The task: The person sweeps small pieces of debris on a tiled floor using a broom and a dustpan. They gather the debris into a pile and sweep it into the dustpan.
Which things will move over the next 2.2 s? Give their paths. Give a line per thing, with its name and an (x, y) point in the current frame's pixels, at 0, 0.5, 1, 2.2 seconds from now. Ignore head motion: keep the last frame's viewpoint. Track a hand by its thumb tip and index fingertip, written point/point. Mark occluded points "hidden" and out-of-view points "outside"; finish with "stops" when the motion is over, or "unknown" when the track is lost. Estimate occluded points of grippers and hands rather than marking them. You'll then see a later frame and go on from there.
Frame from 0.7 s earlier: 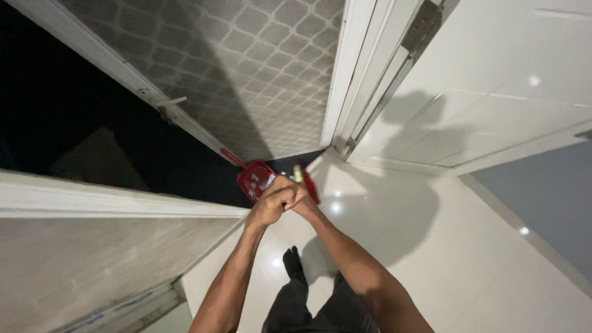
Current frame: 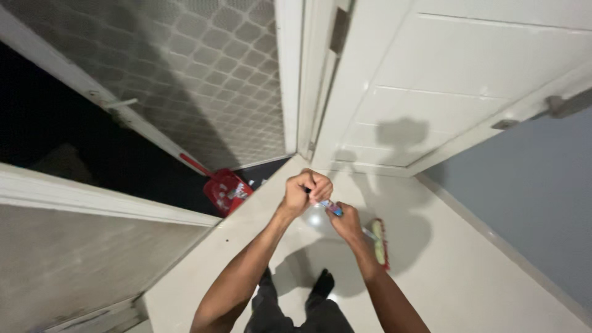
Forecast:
broom with red and green head: (372, 236) (412, 259) (304, 229) (438, 299)
left hand: (312, 186)/(308, 196) (356, 216)/(350, 224) (273, 213)/(263, 217) (381, 237)/(374, 248)
right hand: (326, 210)/(333, 213) (356, 231)/(363, 235) (275, 220)/(277, 216) (378, 261)/(385, 262)

